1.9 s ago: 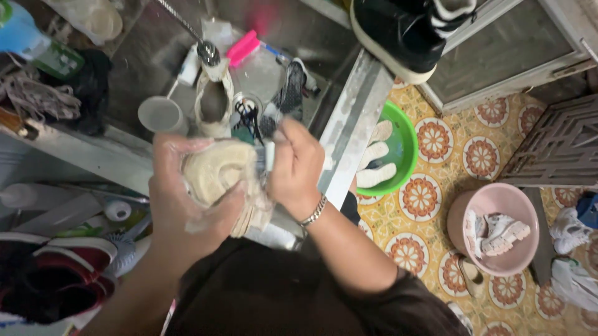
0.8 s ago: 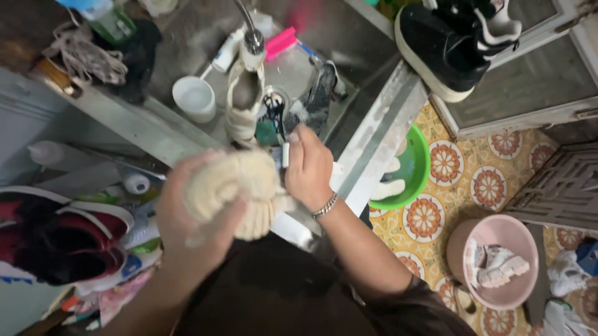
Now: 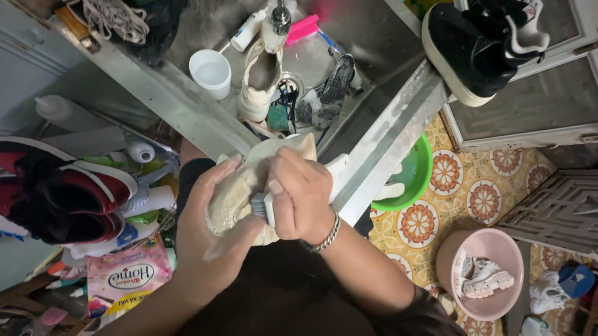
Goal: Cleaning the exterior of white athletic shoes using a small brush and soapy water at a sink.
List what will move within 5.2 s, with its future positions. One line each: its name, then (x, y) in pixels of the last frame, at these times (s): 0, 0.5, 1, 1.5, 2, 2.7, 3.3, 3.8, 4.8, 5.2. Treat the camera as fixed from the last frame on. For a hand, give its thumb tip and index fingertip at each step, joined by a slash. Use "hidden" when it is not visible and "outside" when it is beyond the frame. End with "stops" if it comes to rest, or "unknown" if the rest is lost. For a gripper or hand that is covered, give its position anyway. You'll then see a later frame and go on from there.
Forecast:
cream sneaker with NY logo: (252, 185) (260, 192) (269, 195) (271, 194) (279, 202) (283, 192) (288, 152) (294, 153) (295, 153) (288, 145)
white scrub brush with blue bristles: (267, 208) (294, 190) (287, 221) (282, 229) (306, 210) (298, 220) (366, 192) (327, 205) (311, 228) (326, 192)
left hand: (258, 218)/(234, 163) (252, 219)/(233, 182) (257, 228)/(244, 194) (260, 235)/(244, 200) (266, 238)/(255, 200) (281, 237)/(268, 197) (296, 224)/(307, 193) (313, 226)/(309, 180) (306, 223)/(305, 175) (300, 211)/(287, 166)
right hand: (283, 171)/(282, 173) (300, 167)/(299, 170) (289, 212)/(290, 209) (298, 203)/(290, 189) (304, 200)/(304, 200) (316, 188)/(310, 187) (377, 171)/(362, 160) (327, 222)/(333, 183) (314, 246)/(314, 211) (330, 210)/(338, 175)

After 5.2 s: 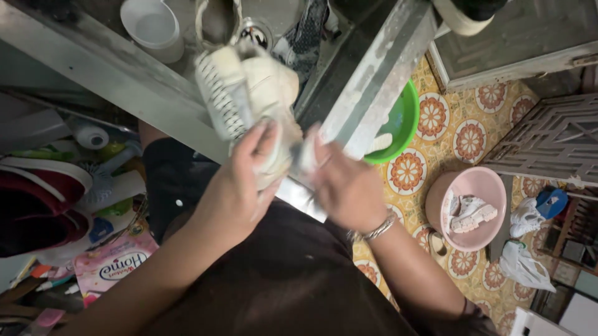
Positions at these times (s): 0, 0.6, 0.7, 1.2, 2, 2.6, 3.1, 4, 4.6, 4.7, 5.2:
cream sneaker with NY logo: (252, 105) (215, 96) (217, 97) (211, 99) (242, 106) (239, 107) (240, 110) (239, 112) (247, 117) stops
white scrub brush with blue bristles: (306, 156) (302, 121) (302, 116) (300, 97) (283, 147) (264, 179) (288, 139) (287, 107) (297, 117) (289, 127) (309, 108)
left hand: (279, 182)/(254, 131) (196, 182)/(189, 154) (201, 181)/(194, 155) (225, 173)/(188, 159) (259, 174)/(247, 169) (261, 172)/(241, 138) (264, 175)/(237, 136) (235, 177)/(223, 165) (227, 180)/(218, 169) (229, 180)/(222, 168) (223, 187)/(214, 174)
right hand: (313, 175)/(318, 134) (279, 131)/(286, 125) (277, 125)/(262, 114) (307, 113)/(305, 88) (299, 174)/(291, 162) (296, 199)/(270, 176) (302, 165)/(293, 133) (301, 132)/(294, 105) (312, 142)/(306, 128) (305, 148)/(301, 142) (321, 130)/(314, 116)

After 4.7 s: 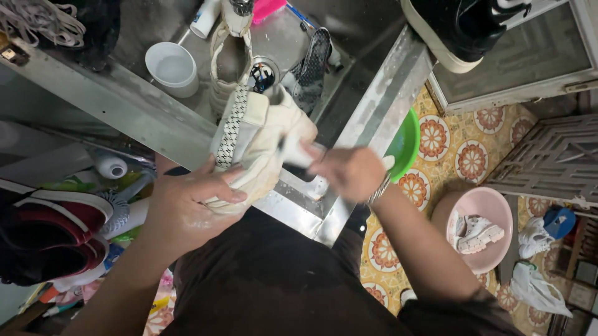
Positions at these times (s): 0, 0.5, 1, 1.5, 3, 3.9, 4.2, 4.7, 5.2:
cream sneaker with NY logo: (258, 147) (258, 148) (262, 145) (258, 147) (259, 150) (236, 146) (197, 146) (200, 147) (236, 156)
white scrub brush with blue bristles: (296, 152) (314, 133) (285, 157) (310, 132) (310, 137) (331, 119) (329, 123) (327, 130) (324, 138)
left hand: (242, 205)/(236, 194) (236, 211)/(228, 200) (238, 210)/(230, 201) (239, 213)/(232, 208) (236, 215)/(229, 212) (194, 207)/(182, 193) (132, 200)/(143, 144) (253, 141)/(230, 99) (288, 167)/(268, 131)
right hand: (312, 171)/(308, 165) (326, 153)/(319, 140) (297, 185)/(293, 170) (316, 160)/(312, 152) (318, 164)/(319, 135) (338, 144)/(339, 117) (291, 147)/(291, 135) (275, 148)/(284, 145) (334, 169)/(335, 135)

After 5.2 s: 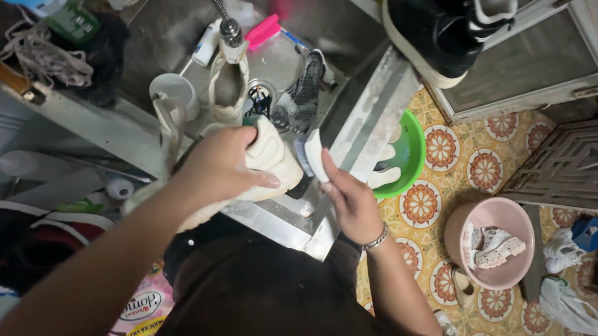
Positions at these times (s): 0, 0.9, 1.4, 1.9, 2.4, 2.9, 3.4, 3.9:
cream sneaker with NY logo: (229, 177) (259, 147) (265, 148) (262, 146) (254, 144) (243, 145) (239, 159) (233, 181)
white scrub brush with blue bristles: (314, 157) (299, 149) (329, 124) (313, 138) (303, 155) (317, 151) (325, 181) (303, 204)
left hand: (278, 185)/(259, 153) (300, 162)/(304, 149) (305, 163)/(308, 144) (301, 166)/(303, 146) (295, 172)/(296, 152) (279, 179)/(280, 168) (266, 212)/(267, 206) (290, 231)/(285, 220)
right hand: (326, 186)/(325, 153) (312, 176)/(321, 146) (325, 157)/(329, 131) (319, 167)/(322, 136) (320, 180)/(326, 150) (326, 186)/(331, 156) (329, 207)/(328, 186) (323, 224)/(321, 200)

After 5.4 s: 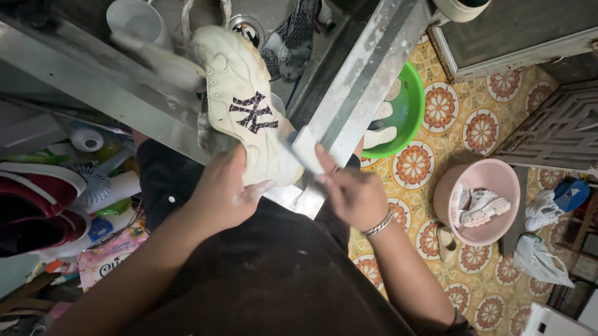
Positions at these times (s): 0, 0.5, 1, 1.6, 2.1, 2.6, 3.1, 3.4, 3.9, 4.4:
cream sneaker with NY logo: (241, 112) (244, 130) (253, 130) (238, 134) (244, 126) (254, 139) (257, 139) (255, 138) (264, 141) (260, 150)
white scrub brush with blue bristles: (306, 151) (287, 174) (273, 191) (264, 175) (274, 144) (313, 123) (298, 149) (298, 147) (288, 157) (332, 113)
left hand: (268, 181)/(261, 149) (257, 198)/(245, 166) (264, 205)/(250, 178) (245, 204)/(239, 171) (244, 169)/(228, 143) (269, 192)/(235, 169) (262, 194)/(232, 169) (261, 195)/(235, 169) (265, 204)/(232, 180) (245, 209)/(236, 171)
right hand: (316, 182)/(312, 155) (318, 195)/(304, 176) (306, 206)/(289, 179) (298, 183)/(290, 165) (293, 171)/(287, 142) (318, 156)/(317, 136) (320, 169)/(317, 141) (321, 169)/(318, 146) (327, 155)/(327, 138) (335, 148)/(335, 124)

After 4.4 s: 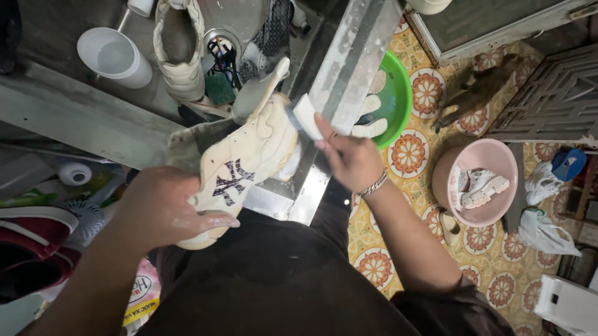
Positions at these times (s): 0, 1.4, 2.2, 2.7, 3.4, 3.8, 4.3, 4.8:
cream sneaker with NY logo: (238, 166) (224, 170) (244, 157) (244, 152) (245, 159) (225, 143) (195, 140) (195, 144)
white scrub brush with blue bristles: (306, 119) (299, 132) (275, 150) (275, 148) (345, 100) (323, 63) (219, 159) (217, 181)
left hand: (230, 227)/(216, 189) (215, 230)/(206, 185) (246, 213)/(219, 200) (243, 212)/(227, 198) (234, 215)/(207, 205) (207, 199)/(199, 192) (185, 135)/(202, 119) (110, 155)/(185, 119)
right hand: (314, 153)/(311, 130) (314, 152)/(311, 132) (300, 171)/(297, 152) (294, 172)/(292, 148) (336, 114)/(333, 108) (282, 99)/(306, 84) (228, 180)/(232, 153) (234, 201)/(219, 164)

